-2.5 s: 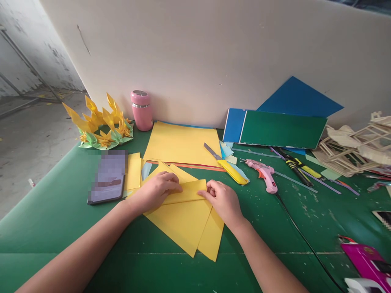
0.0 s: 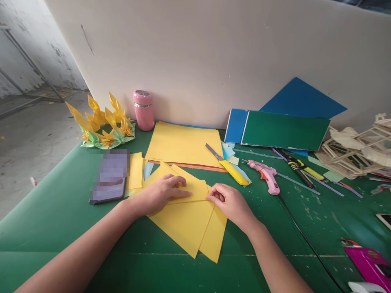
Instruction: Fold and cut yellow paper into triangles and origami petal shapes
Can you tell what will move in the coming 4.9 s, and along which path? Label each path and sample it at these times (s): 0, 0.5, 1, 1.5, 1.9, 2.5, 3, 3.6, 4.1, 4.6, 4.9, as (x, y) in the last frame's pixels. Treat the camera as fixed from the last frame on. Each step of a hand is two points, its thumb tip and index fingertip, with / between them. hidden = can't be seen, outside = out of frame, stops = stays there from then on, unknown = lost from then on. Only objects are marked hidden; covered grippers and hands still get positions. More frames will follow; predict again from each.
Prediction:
yellow utility knife: (232, 169) (232, 169) (232, 169) (232, 169) (232, 169) (229, 169) (227, 168) (226, 194) (226, 193) (226, 194) (231, 194)
left hand: (175, 190)/(192, 198) (175, 190)/(191, 198) (175, 190)/(180, 202) (174, 193)/(185, 199) (177, 189)/(187, 196) (183, 205)/(187, 193) (181, 203)/(192, 181) (183, 203)/(184, 196) (117, 168)/(120, 168) (186, 202)/(194, 198) (183, 198)/(192, 193)
right hand: (208, 195)/(213, 201) (198, 197)/(203, 207) (176, 199)/(178, 208) (164, 201)/(166, 211) (193, 200)/(200, 207) (227, 174)/(227, 173) (230, 172)/(227, 162) (219, 198)/(209, 189) (220, 197)/(209, 190) (222, 197)/(209, 189) (227, 197)/(214, 190)

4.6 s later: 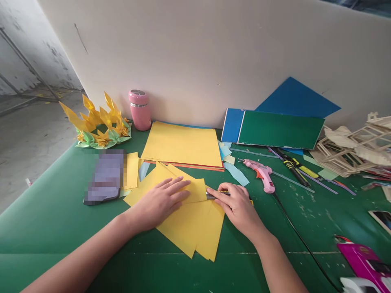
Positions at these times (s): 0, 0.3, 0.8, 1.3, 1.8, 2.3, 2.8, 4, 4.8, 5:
yellow utility knife: (222, 193) (227, 194) (227, 195) (233, 197) (229, 198) (226, 199) (222, 201) (202, 205) (194, 206) (188, 209)
left hand: (182, 202)/(190, 198) (179, 198)/(188, 192) (179, 198)/(188, 193) (179, 198)/(187, 193) (179, 198)/(186, 192) (164, 197)/(187, 191) (164, 197)/(188, 192) (156, 197)/(187, 191) (157, 195)/(187, 192) (164, 195)/(188, 193)
right hand: (218, 196)/(205, 188) (223, 197)/(210, 190) (224, 197)/(210, 191) (228, 200)/(214, 194) (222, 202)/(209, 195) (220, 203)/(207, 195) (217, 205)/(204, 197) (198, 207)/(187, 203) (189, 209)/(179, 204) (189, 211)/(178, 207)

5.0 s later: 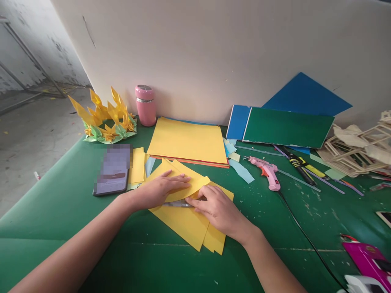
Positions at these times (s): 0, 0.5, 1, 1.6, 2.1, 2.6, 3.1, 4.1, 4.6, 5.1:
yellow utility knife: (193, 203) (223, 181) (242, 188) stops
small yellow paper piece: (189, 187) (194, 189) (194, 190) (189, 186) (162, 154) (163, 145) (160, 142) (154, 142) (166, 197) (131, 263)
yellow paper sheet: (185, 221) (185, 221) (185, 221) (185, 221) (185, 221) (181, 201) (187, 197) (206, 176) (208, 175) (201, 183)
left hand: (169, 190)/(193, 188) (181, 194)/(191, 178) (180, 185)/(186, 184) (171, 175)/(176, 179) (153, 161)/(159, 158) (150, 162)/(156, 156) (161, 164)/(166, 155) (169, 171)/(168, 165) (171, 234)/(189, 229) (190, 260)/(186, 259)
right hand: (193, 205)/(183, 201) (228, 185)/(218, 172) (214, 194)/(200, 181) (210, 189)/(199, 190) (230, 175)/(227, 162) (196, 200)/(195, 183) (216, 187)/(213, 175) (237, 181)/(238, 176) (238, 179)/(239, 174) (230, 179)/(230, 175)

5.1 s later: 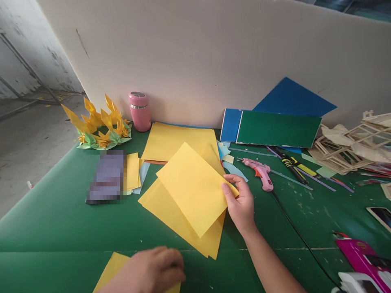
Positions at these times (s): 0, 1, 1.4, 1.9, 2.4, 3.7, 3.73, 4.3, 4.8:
small yellow paper piece: (122, 271) (148, 279) stops
yellow paper sheet: (195, 187) (175, 183) (176, 186) (185, 187) (186, 187) (184, 181) (184, 181) (184, 183) (187, 179)
left hand: (184, 265)/(181, 265) (164, 182)/(161, 169) (165, 185)/(164, 178) (180, 204)/(180, 188) (184, 197)/(184, 199) (180, 192)/(180, 193) (181, 192)/(180, 192) (178, 181)/(177, 186) (179, 178)/(181, 179)
right hand: (224, 182)/(224, 178) (200, 222)/(190, 201) (204, 205)/(199, 200) (197, 195)/(199, 195) (190, 209)/(187, 182) (180, 209)/(174, 201) (180, 208)/(174, 201) (180, 205)/(175, 201) (180, 204)/(179, 209)

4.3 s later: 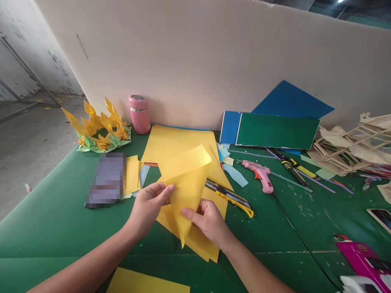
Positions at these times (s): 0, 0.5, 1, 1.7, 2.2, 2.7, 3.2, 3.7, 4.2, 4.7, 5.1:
yellow paper sheet: (185, 186) (188, 182) (188, 181) (182, 181) (183, 183) (181, 187) (180, 189) stops
left hand: (179, 185)/(177, 189) (180, 181)/(181, 182) (176, 180)/(163, 179) (172, 177)/(171, 173) (177, 185)/(174, 172) (176, 188)/(174, 175) (175, 194)/(172, 182) (171, 193)/(171, 184) (173, 206)/(167, 180) (175, 219)/(168, 184) (176, 226)/(170, 192)
right hand: (181, 209)/(176, 205) (181, 207)/(180, 212) (179, 209)/(185, 217) (179, 210)/(182, 221) (179, 209)/(186, 224) (185, 207)/(193, 230) (183, 210)/(174, 197) (181, 213)/(173, 200) (180, 215)/(171, 203) stops

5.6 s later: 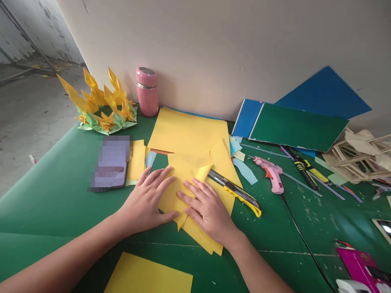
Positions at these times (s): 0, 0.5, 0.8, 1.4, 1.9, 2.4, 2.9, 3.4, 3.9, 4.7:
right hand: (184, 207)/(175, 193) (184, 208)/(175, 193) (184, 208)/(175, 194) (184, 210)/(176, 193) (189, 232)/(181, 227) (190, 235)/(180, 228) (189, 236)/(179, 231) (189, 236)/(179, 232) (190, 235)/(178, 230) (190, 239)/(179, 234)

